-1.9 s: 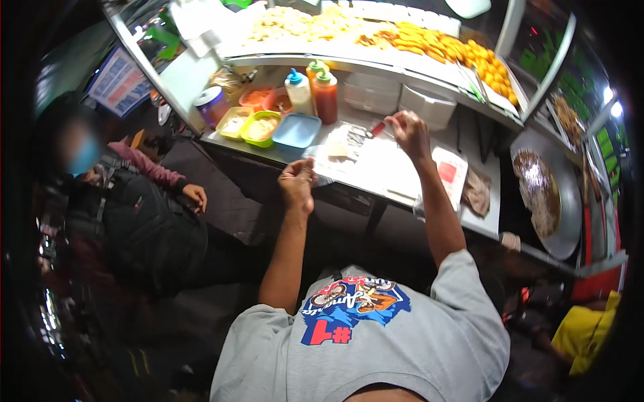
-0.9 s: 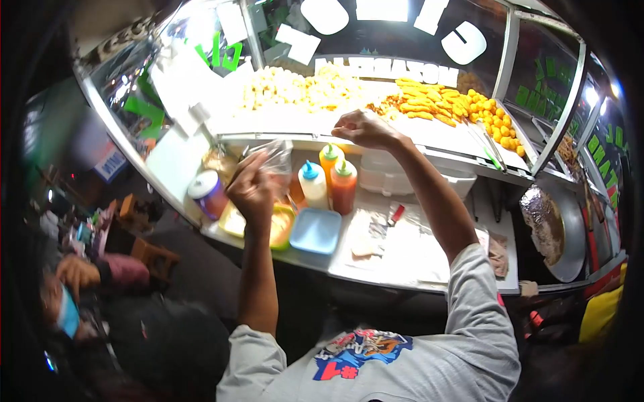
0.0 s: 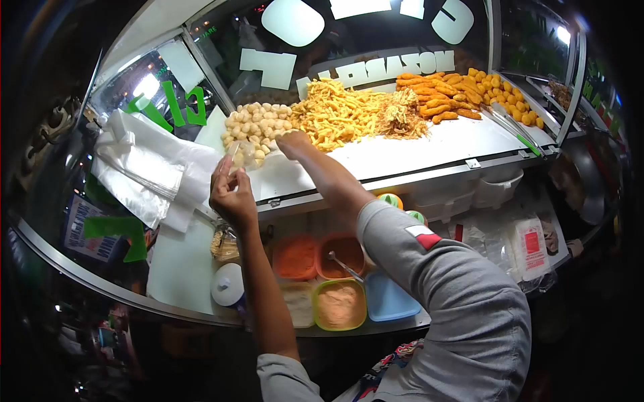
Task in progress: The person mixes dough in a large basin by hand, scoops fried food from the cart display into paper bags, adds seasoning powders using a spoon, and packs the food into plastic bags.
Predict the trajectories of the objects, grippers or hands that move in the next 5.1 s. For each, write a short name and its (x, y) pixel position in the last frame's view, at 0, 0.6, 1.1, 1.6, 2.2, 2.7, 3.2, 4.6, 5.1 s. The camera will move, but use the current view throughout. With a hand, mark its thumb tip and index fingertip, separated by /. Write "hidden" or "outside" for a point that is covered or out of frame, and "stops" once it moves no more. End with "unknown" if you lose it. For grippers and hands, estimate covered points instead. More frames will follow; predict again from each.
small clear plastic bag: (243, 157) (287, 147) (304, 139) (306, 142) (291, 150) (307, 132) (311, 132) (312, 133) (316, 130)
white plastic scoop: hidden (332, 140) (334, 100) (336, 104) (321, 139) (299, 90) (334, 108) (347, 128) (335, 88)
left hand: (238, 170)/(228, 157) (285, 151)/(276, 137) (302, 128)/(291, 122) (300, 129)/(290, 122) (287, 138)/(277, 131) (300, 118)/(289, 115) (305, 122)/(296, 117) (308, 120)/(300, 116) (308, 113)/(297, 112)
right hand: (285, 144)/(283, 142) (344, 136)/(350, 140) (354, 95)/(356, 95) (351, 104)/(350, 106) (341, 134)/(344, 137) (324, 80)/(326, 82) (361, 109)/(360, 113) (359, 123)/(360, 124) (351, 85)/(352, 86)

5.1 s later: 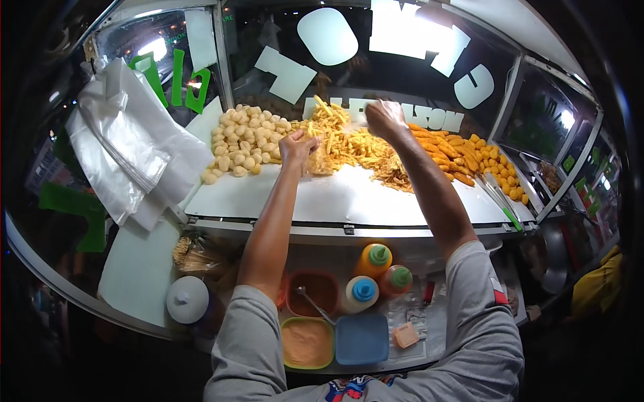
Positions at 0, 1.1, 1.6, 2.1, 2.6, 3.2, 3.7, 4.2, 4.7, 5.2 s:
small clear plastic bag: (320, 158) (301, 158) (303, 153) (298, 158) (299, 154) (280, 161) (292, 151) (304, 153) (310, 148) (306, 153)
white plastic scoop: (354, 122) (336, 165) (324, 107) (352, 159) (307, 113) (304, 155) (341, 116) (352, 132) (337, 99) (368, 175)
left hand: (318, 138)/(305, 133) (300, 147)/(290, 136) (308, 132)/(298, 124) (299, 141)/(290, 133) (299, 132)/(287, 124) (274, 148)/(264, 137) (296, 134)/(284, 125) (311, 133)/(302, 122) (309, 125)/(300, 117) (307, 131)/(298, 116)
right hand: (371, 125)/(371, 125) (356, 164)/(354, 165) (349, 107)/(347, 110) (365, 160)/(366, 159) (338, 108)/(334, 110) (323, 153)/(323, 155) (358, 109)/(359, 109) (370, 141)/(369, 139) (365, 105)/(360, 106) (341, 114)/(347, 116)

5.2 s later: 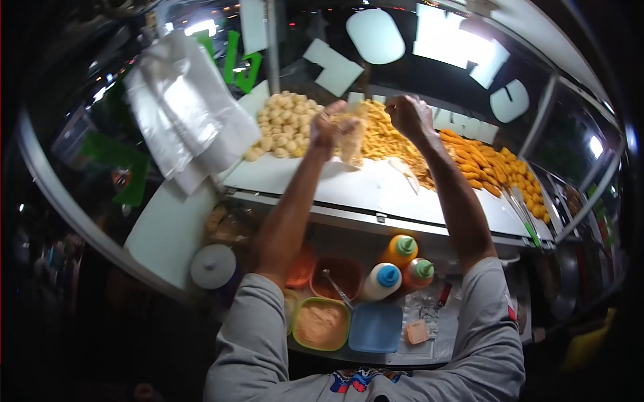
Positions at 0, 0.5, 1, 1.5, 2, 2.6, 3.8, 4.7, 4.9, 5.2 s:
small clear plastic bag: (350, 141) (349, 165) hidden hidden hidden hidden (339, 168) (505, 310) (488, 342) (491, 361)
white plastic carrier bag: (186, 106) (184, 98) (183, 95) (449, 278) (490, 388) outside (430, 373) (492, 358) stops
left hand: (354, 121)/(346, 106) (343, 194)/(324, 171) (337, 192)/(330, 186) (365, 286)/(403, 255) outside/(458, 386) outside/(471, 399) (419, 372)/(433, 360) (473, 348)/(471, 329) (459, 356)/(458, 338) (484, 354)/(494, 342)
right hand: (386, 109)/(391, 112) (214, 97)/(226, 93) (218, 108)/(233, 114) (478, 300)/(479, 272) (510, 380)/(508, 362) outside (337, 179)/(344, 171) (549, 267)/(537, 257) (526, 318)/(518, 320) (510, 341)/(504, 345)

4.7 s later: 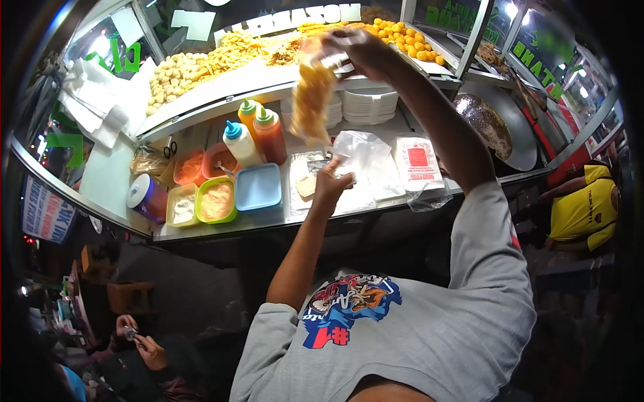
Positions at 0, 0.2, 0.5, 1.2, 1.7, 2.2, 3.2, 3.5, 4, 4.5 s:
small clear plastic bag: (312, 100) (360, 160) (379, 183) (341, 195) (228, 209) (181, 243) (184, 192) (228, 190) (225, 242) (142, 337)
white plastic carrier bag: (364, 161) (364, 161) (364, 161) (315, 177) (253, 216) (196, 250) (198, 191) (239, 185) (237, 234) (142, 326)
left hand: (353, 175)/(347, 160) (341, 188)/(335, 172) (356, 173)/(367, 158) (348, 205)/(332, 183) (275, 227)/(249, 205) (213, 250)/(189, 244) (219, 198)/(197, 186) (268, 198)/(234, 184) (277, 238)/(239, 215) (169, 328)/(162, 292)
right hand: (321, 39)/(317, 43) (375, 112)/(372, 121) (382, 149)/(380, 158) (347, 205)/(348, 187) (219, 190)/(207, 189) (139, 165)/(139, 161) (129, 51)/(123, 45) (207, 88)/(197, 77) (225, 223)/(213, 208) (96, 329)/(84, 336)

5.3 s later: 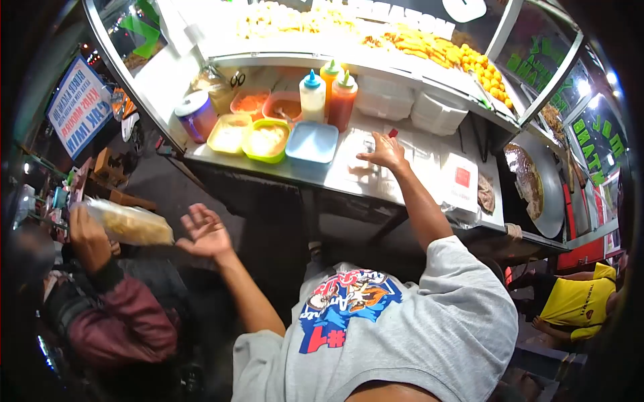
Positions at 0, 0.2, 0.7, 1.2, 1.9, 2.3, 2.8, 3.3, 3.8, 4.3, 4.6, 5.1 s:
folded tan banknote: (360, 167) (360, 167) (385, 206) (349, 240) hidden hidden hidden hidden hidden hidden hidden hidden
metal cash drawer: (347, 206) (347, 206) (369, 216) (344, 251) (361, 236) (378, 239) hidden hidden hidden hidden hidden hidden
left hand: (189, 227)/(195, 208) (315, 209)/(317, 208) (351, 204)/(356, 205) (334, 265)/(337, 268) (344, 229)/(349, 228) (348, 207)/(356, 209) (436, 317)/(430, 318) (472, 367)/(462, 362) (482, 312)/(465, 317) (462, 279)/(454, 284) (464, 243)/(462, 247) (460, 212)/(457, 213)
right hand: (361, 159)/(375, 131) (365, 163)/(376, 150) (390, 208)/(389, 207) (355, 242)/(356, 244) (374, 301)/(371, 305) (372, 327)/(374, 329) (415, 314)/(414, 320) (436, 321)/(433, 328) (475, 267)/(475, 268) (463, 212)/(463, 211) (468, 210)/(467, 209) (472, 215)/(474, 213)

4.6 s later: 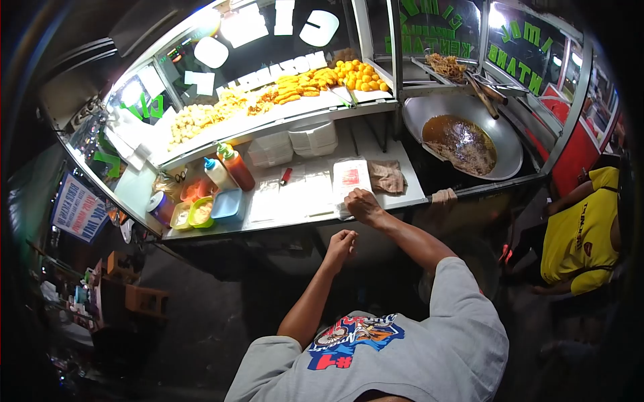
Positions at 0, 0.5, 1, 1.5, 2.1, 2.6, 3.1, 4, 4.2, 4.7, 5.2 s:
white paper bag with red print: (350, 179) (350, 179) (350, 179) (350, 179) (350, 179) (350, 179) (354, 185) (353, 191) (357, 199) (356, 215) (356, 218)
left hand: (354, 232)/(357, 236) (341, 207)/(351, 209) (344, 206)/(337, 210) (334, 211)/(338, 212) (340, 213)/(345, 212) (352, 210)/(346, 210) (353, 211)/(345, 211) (354, 210)/(341, 206) (352, 209)/(344, 202) (333, 209)/(349, 198) (345, 222)/(358, 215)
right hand: (351, 203)/(352, 202) (354, 204)/(356, 202) (357, 205)/(359, 204) (360, 206)/(361, 206) (360, 208)/(362, 206) (361, 204)/(359, 200) (359, 207)/(359, 203) (358, 197)/(357, 193) (364, 200)/(363, 196) (367, 212)/(367, 207) (380, 218)/(377, 212)

